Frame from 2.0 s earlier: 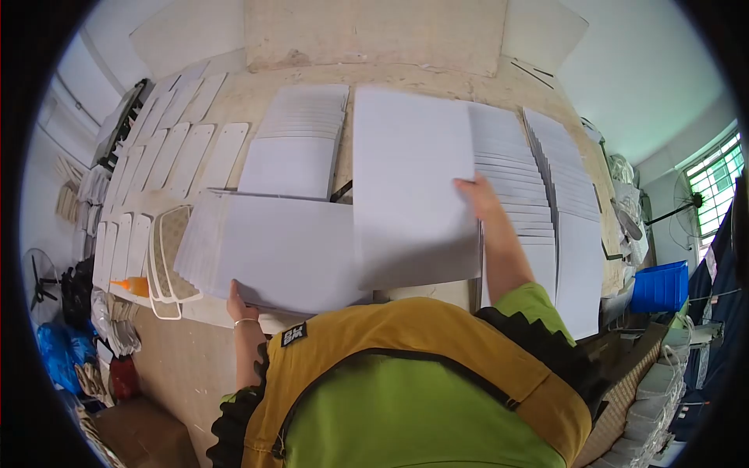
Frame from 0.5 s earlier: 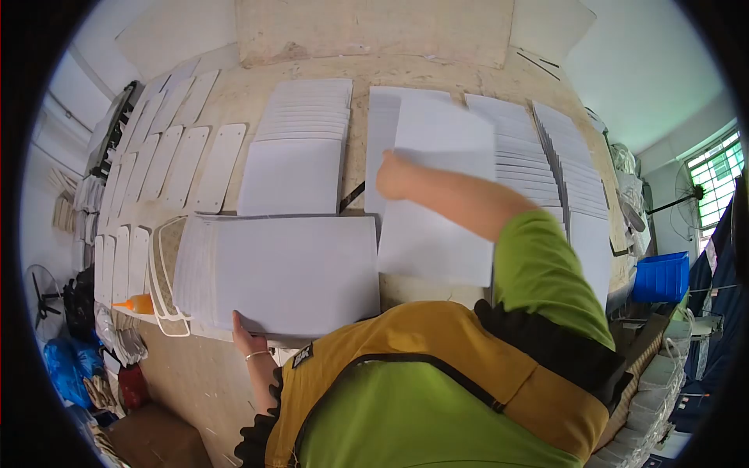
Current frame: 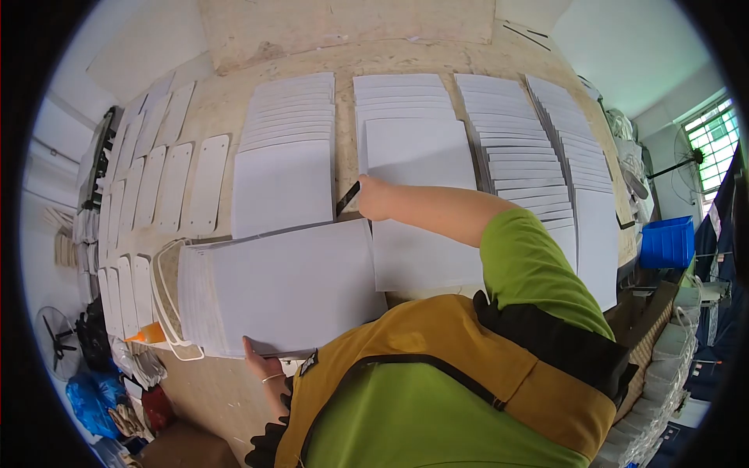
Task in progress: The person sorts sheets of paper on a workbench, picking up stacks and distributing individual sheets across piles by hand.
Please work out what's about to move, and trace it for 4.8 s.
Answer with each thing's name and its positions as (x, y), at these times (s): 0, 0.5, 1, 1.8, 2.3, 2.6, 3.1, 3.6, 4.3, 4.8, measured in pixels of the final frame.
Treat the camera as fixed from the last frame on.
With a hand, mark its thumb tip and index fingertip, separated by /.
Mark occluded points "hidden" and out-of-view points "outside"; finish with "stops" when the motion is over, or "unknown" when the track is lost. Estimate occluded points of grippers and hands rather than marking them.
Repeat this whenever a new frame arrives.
left hand: (241, 338)/(250, 331) (245, 339)/(254, 332) (246, 338)/(255, 333) (242, 330)/(256, 327) (354, 283)/(348, 276) (368, 266)/(364, 264) (372, 264)/(370, 265) unknown
right hand: (380, 210)/(382, 211) (373, 209)/(375, 208) (367, 208)/(366, 205) (467, 233)/(478, 225) (475, 255)/(483, 255) (478, 260)/(479, 263) (481, 257)/(482, 257) (475, 247)/(481, 244) (456, 250)/(459, 245) (395, 300)/(398, 291)

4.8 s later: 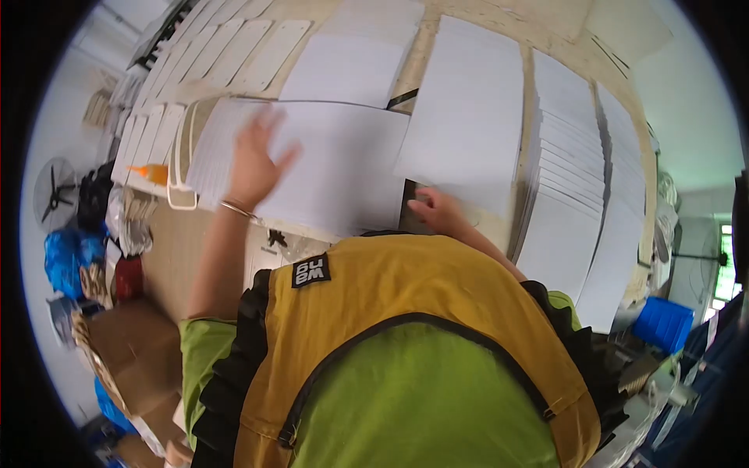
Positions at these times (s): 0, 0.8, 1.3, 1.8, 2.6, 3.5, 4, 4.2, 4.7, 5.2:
bunch of white paper sheets: (316, 164) (312, 159) (317, 154) (308, 155) (318, 157) (301, 159) (306, 160) (301, 158) (304, 164) (300, 158)
left hand: (294, 149)/(281, 115) (286, 115)/(275, 74) (286, 126)/(274, 108) (302, 93)/(285, 88) (323, 121)/(324, 86) (320, 115)/(304, 98) (324, 122)/(307, 103) (323, 120)/(305, 101) (320, 129)/(315, 101) (307, 115)/(288, 96)
right hand: (412, 205)/(417, 201) (354, 213)/(360, 199) (368, 221)/(362, 207) (362, 175)/(370, 184) (367, 187)/(385, 183) (354, 188)/(366, 198) (356, 197)/(372, 210) (355, 198)/(372, 206) (366, 195)/(386, 195) (342, 183)/(339, 171)

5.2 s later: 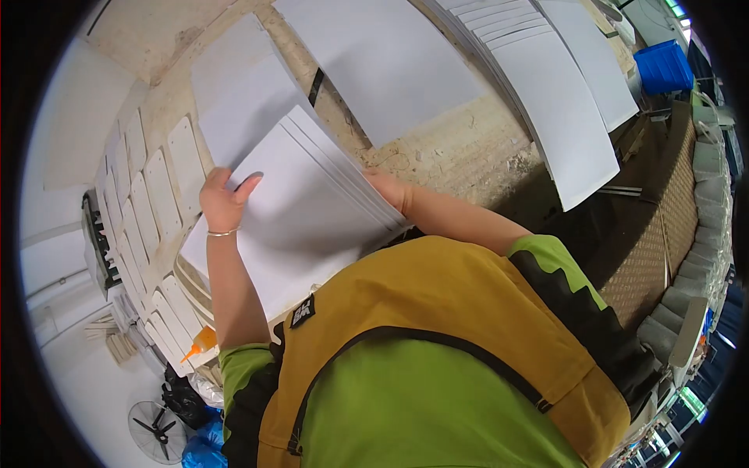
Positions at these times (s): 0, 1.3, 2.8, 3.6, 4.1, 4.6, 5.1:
bunch of white paper sheets: (290, 213) (287, 223) (230, 289) (373, 13) (403, 76) stops
left hand: (260, 178)/(230, 183) (276, 175)/(253, 177) (151, 370)/(133, 351) outside/(277, 3) (340, 54)/(336, 61) (333, 53)/(328, 60) (332, 55)/(307, 61)
right hand: (342, 197)/(330, 191) (353, 193)/(368, 196) (324, 218)/(319, 203) (471, 13)/outside (453, 60)/(453, 53) (446, 51)/(446, 44) (446, 54)/(447, 38)

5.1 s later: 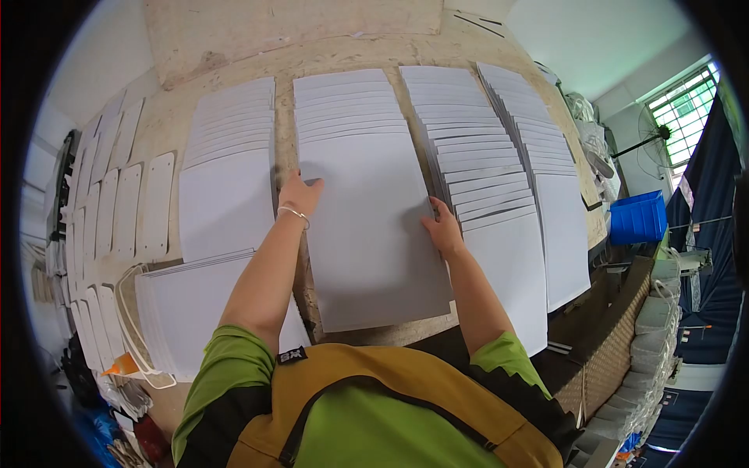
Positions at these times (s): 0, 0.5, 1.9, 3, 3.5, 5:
bunch of white paper sheets: (371, 222) (369, 222) (369, 249) stops
bunch of white paper sheets: (213, 311) (213, 311) (213, 311) (221, 327) (222, 310) (166, 314)
left hand: (318, 181)/(295, 172) (316, 189)/(292, 184) outside (191, 303)/(173, 290) (205, 281)/(187, 270) (130, 322)/(109, 328)
right hand: (422, 219)/(431, 200) (420, 222)/(433, 204) (291, 311)/(298, 291) (280, 334)/(283, 334) (280, 330)/(293, 330) (258, 315)/(253, 317)

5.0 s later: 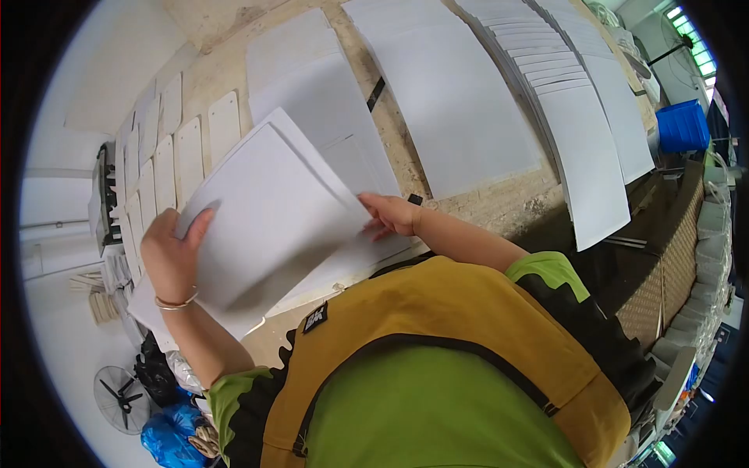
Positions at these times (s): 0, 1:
bunch of white paper sheets: (255, 222) (299, 222)
left hand: (218, 209)/(187, 228) (293, 179)/(271, 176)
right hand: (363, 194)/(353, 207) (370, 208)/(380, 213)

